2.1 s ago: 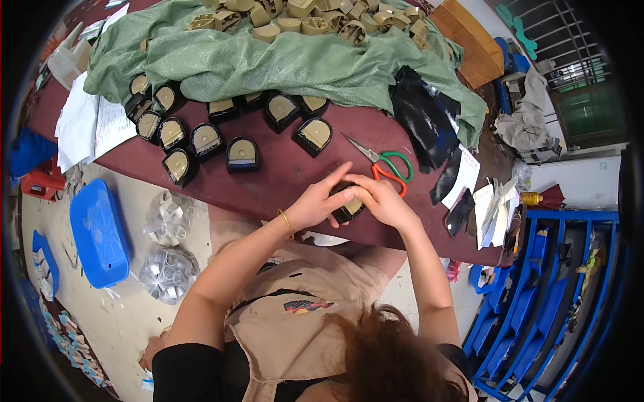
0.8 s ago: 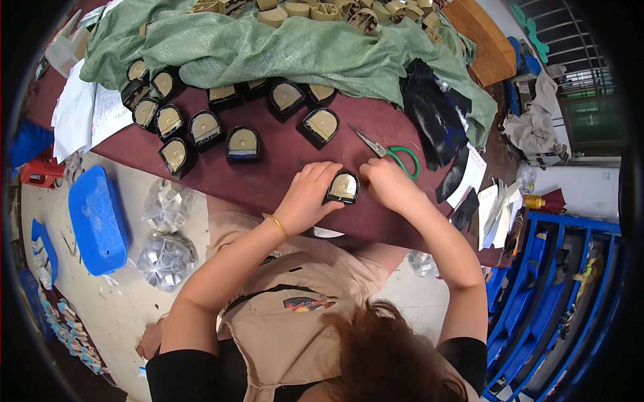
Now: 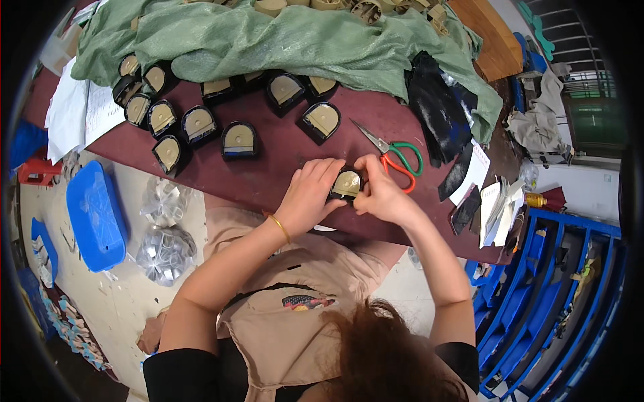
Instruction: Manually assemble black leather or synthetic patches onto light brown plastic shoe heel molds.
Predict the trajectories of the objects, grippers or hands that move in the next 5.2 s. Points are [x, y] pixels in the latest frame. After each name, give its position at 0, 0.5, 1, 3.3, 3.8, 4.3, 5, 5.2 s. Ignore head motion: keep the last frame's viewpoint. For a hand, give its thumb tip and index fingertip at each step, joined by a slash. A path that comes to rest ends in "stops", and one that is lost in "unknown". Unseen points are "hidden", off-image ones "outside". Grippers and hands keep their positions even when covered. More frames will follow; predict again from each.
black-wrapped heel mold: [347, 184] [354, 182] [357, 173] [293, 152] stops
left hand: [339, 202]/[341, 161] [319, 188]/[325, 139] [314, 174]/[316, 146] [305, 190]/[307, 177] [306, 189]/[308, 179] [308, 192]/[310, 182] [376, 200]/[381, 185] [374, 202]/[379, 193]
right hand: [357, 199]/[355, 170] [334, 198]/[357, 159] [374, 167]/[352, 154] unknown

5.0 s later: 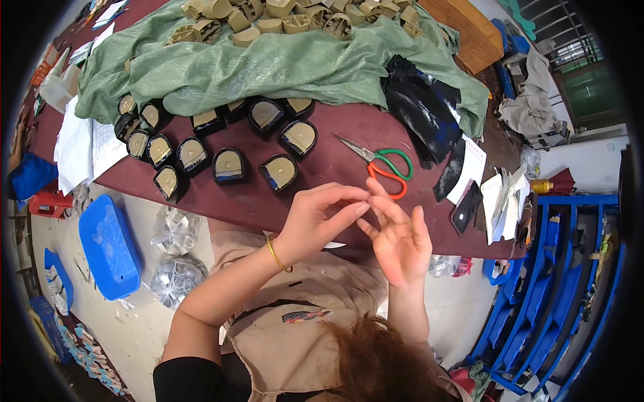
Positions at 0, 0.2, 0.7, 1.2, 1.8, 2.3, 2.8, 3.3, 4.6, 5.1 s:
black leather strip: hidden hidden hidden [421, 106] [456, 129] [351, 237] [337, 237] [370, 200] [500, 179] [481, 231]
light brown plastic heel mold: hidden hidden hidden hidden hidden hidden hidden hidden [159, 59] [170, 53]
left hand: [359, 207]/[363, 193] [359, 210]/[362, 201] [338, 201]/[332, 201] [330, 208]/[332, 202] [323, 204]/[322, 210] [361, 227]/[353, 230] [350, 240]/[347, 243] [365, 271]/[357, 268] [196, 56]/[178, 44] [183, 64]/[171, 48]
right hand: [424, 207]/[379, 195] [416, 212]/[370, 206] [416, 201]/[391, 212] [408, 126]/[417, 115] [468, 134]/[461, 127] [379, 178]/[366, 195] [351, 186]/[344, 195] [392, 163]/[381, 168] [576, 143]/[561, 143] [541, 217]/[523, 208]

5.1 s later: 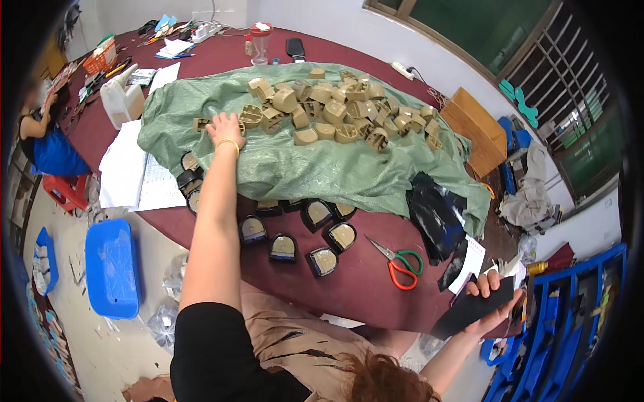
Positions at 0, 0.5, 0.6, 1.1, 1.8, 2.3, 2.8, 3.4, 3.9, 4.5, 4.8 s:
black leather strip: [473, 308] [401, 315] [376, 316] [379, 324] [368, 303] [362, 303] [354, 309] [345, 317] [364, 307] [363, 294] [364, 298]
light brown plastic heel mold: [231, 125] [341, 227] [366, 264] [369, 283] [359, 281] [348, 279] [352, 292] [349, 299] [348, 296] [362, 299] [361, 300]
left hand: [241, 139]/[232, 120] [312, 183]/[354, 209] [338, 220]/[377, 252] [354, 267]/[370, 259] [332, 284]/[356, 256] [333, 276]/[330, 245] [331, 276]/[354, 265] [321, 292]/[364, 296] [355, 316]/[350, 254] [357, 316]/[368, 279] [355, 314]/[368, 289]
right hand: [521, 291]/[505, 287] [416, 298]/[417, 282] [394, 293]/[395, 281] [383, 323]/[384, 315] [366, 298]/[370, 296] [372, 307]/[379, 303] [364, 308]/[371, 298] [361, 314]/[368, 304] [367, 309]/[374, 300] [359, 313]/[367, 309] [358, 315]/[372, 299]

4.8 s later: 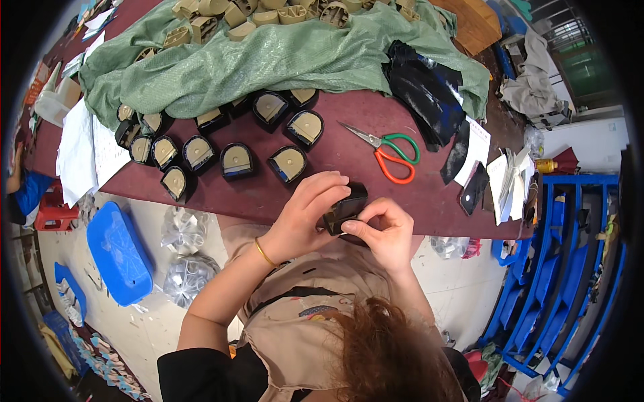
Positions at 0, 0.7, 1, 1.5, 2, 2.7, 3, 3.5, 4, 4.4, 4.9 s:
black leather strip: [348, 204] [381, 194] [353, 207] [350, 209] [345, 206] [357, 205] [355, 207] [363, 192] [349, 196] [335, 184] [339, 188]
light brown plastic heel mold: [342, 208] [376, 188] [353, 183] [348, 190] [344, 194] [355, 187] [350, 190] [355, 188] [349, 180] [349, 179] [348, 186]
left hand: [341, 226]/[348, 191] [359, 185]/[353, 173] [355, 190]/[348, 158] [350, 201]/[334, 158] [340, 187]/[334, 153] [333, 170]/[353, 157] [331, 166]/[350, 166] [351, 188]/[342, 153] [339, 177]/[347, 158] [349, 187]/[349, 160] [353, 188]/[355, 164]
right hand: [346, 226]/[359, 203] [356, 202]/[387, 172] [362, 182]/[362, 161] [371, 186]/[356, 163] [336, 225]/[346, 172] [342, 210]/[362, 161] [336, 208]/[362, 166] [348, 201]/[367, 162] [360, 179]/[355, 158] [358, 183]/[359, 159] [367, 170]/[358, 164]

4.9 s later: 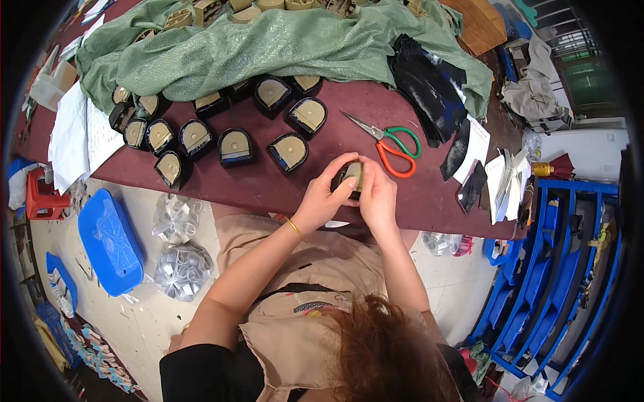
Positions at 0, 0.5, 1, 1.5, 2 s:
black leather strip: [339, 180] [354, 205] [336, 185] [349, 194] [349, 195]
light brown plastic heel mold: [349, 178] [360, 195] [348, 181] [350, 182] [352, 184]
left hand: [355, 181]/[357, 156] [363, 186]/[367, 161] [346, 162]/[343, 162] [340, 200]/[328, 155] [350, 202]/[346, 166]
right hand: [369, 163]/[360, 156] [362, 181]/[360, 168] [347, 200]/[361, 165] [367, 185]/[372, 156] [367, 188]/[363, 171]

